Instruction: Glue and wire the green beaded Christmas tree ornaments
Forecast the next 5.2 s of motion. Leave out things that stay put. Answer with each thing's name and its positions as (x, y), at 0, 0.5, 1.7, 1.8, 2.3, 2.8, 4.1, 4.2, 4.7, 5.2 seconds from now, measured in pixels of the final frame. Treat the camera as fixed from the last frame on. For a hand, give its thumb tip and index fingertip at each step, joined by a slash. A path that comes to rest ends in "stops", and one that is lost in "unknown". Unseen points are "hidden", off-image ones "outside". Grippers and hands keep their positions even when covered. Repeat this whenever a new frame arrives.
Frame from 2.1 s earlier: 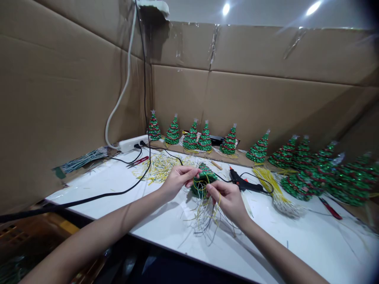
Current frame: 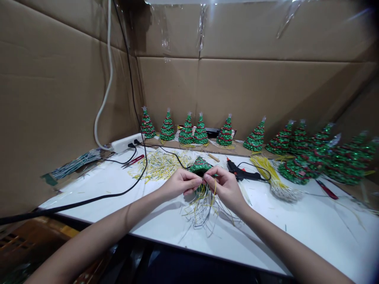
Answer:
left hand: (205, 181)/(195, 193) (203, 183)/(201, 190) (199, 177)/(202, 184) (200, 177)/(201, 184) (201, 176)/(201, 183) (200, 178)/(201, 185) (204, 184)/(203, 193) (205, 184)/(202, 192) (204, 181)/(204, 187) (207, 182)/(206, 191)
right hand: (205, 176)/(206, 180) (209, 173)/(212, 178) (207, 177)/(207, 182) (206, 180)/(206, 185) (203, 186)/(203, 191) (202, 188)/(201, 192) (200, 189)/(199, 196) (201, 188)/(200, 195) (201, 191)/(200, 197) (199, 192)/(194, 196)

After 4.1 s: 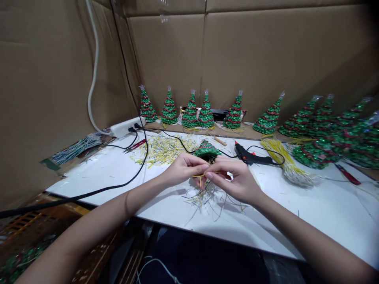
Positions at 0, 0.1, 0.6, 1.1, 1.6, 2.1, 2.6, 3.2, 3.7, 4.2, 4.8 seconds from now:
left hand: (212, 169)/(210, 178) (213, 169)/(210, 178) (212, 166)/(211, 172) (215, 167)/(213, 177) (208, 160)/(210, 164) (209, 162)/(212, 166) (208, 163)/(210, 170) (213, 167)/(206, 179) (215, 170)/(206, 181) (214, 171)/(205, 181) (211, 167)/(209, 173)
right hand: (208, 174)/(206, 182) (208, 174)/(207, 182) (209, 177)/(207, 183) (206, 178)/(200, 182) (219, 160)/(217, 165) (209, 165)/(210, 172) (206, 169)/(214, 168) (215, 168)/(211, 165) (215, 168)/(208, 164) (217, 166)/(212, 168) (221, 161)/(218, 163)

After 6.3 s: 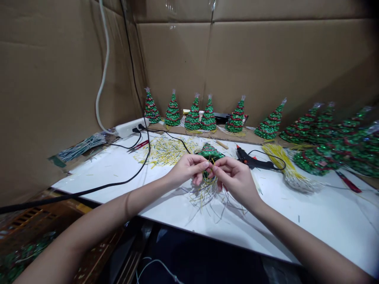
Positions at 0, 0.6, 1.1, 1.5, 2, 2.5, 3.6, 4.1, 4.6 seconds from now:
left hand: (213, 164)/(211, 171) (215, 168)/(209, 177) (216, 170)/(207, 180) (216, 172)/(213, 178) (215, 168)/(213, 175) (216, 171)/(213, 177) (214, 169)/(215, 173) stops
right hand: (212, 168)/(213, 170) (213, 168)/(213, 170) (215, 166)/(215, 171) (225, 158)/(226, 164) (210, 186)/(199, 184) (208, 195)/(206, 198) unknown

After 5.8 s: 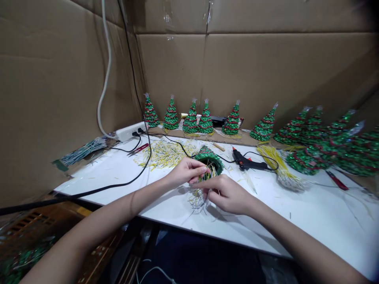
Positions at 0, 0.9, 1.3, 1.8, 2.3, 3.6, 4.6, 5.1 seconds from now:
left hand: (210, 169)/(209, 174) (209, 165)/(209, 170) (212, 169)/(209, 176) (211, 170)/(211, 177) (212, 171)/(210, 177) (213, 172)/(206, 181) (210, 170)/(209, 175) (212, 168)/(209, 175)
right hand: (208, 194)/(194, 192) (213, 172)/(212, 175) (211, 172)/(210, 173) (211, 171)/(215, 173) (211, 172)/(211, 174) (216, 172)/(212, 175) (231, 153)/(236, 160) (213, 178)/(212, 177)

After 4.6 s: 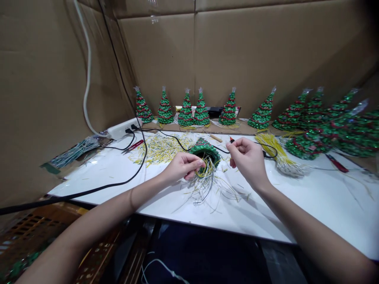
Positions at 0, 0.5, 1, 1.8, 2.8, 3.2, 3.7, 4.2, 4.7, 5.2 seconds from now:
left hand: (204, 162)/(204, 168) (206, 160)/(203, 168) (205, 162)/(206, 170) (206, 165)/(203, 173) (202, 157)/(203, 162) (200, 155)/(201, 160) stops
right hand: (226, 144)/(231, 151) (206, 171)/(206, 170) (208, 165)/(208, 164) (209, 163)/(209, 165) (212, 176)/(204, 175) (213, 173)/(206, 171) (204, 178)/(209, 181) (204, 177)/(204, 178) (206, 179)/(207, 180) (207, 179)/(209, 181)

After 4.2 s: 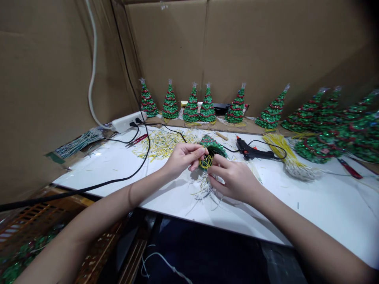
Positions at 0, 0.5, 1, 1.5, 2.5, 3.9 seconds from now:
left hand: (207, 151)/(207, 155) (207, 151)/(207, 156) (207, 151)/(208, 156) (207, 149)/(207, 154) (220, 162)/(214, 168) (219, 166)/(216, 173)
right hand: (211, 176)/(210, 176) (213, 178)/(213, 179) (214, 178)/(215, 180) (216, 165)/(216, 168) (219, 163)/(219, 164) (219, 162)/(217, 165)

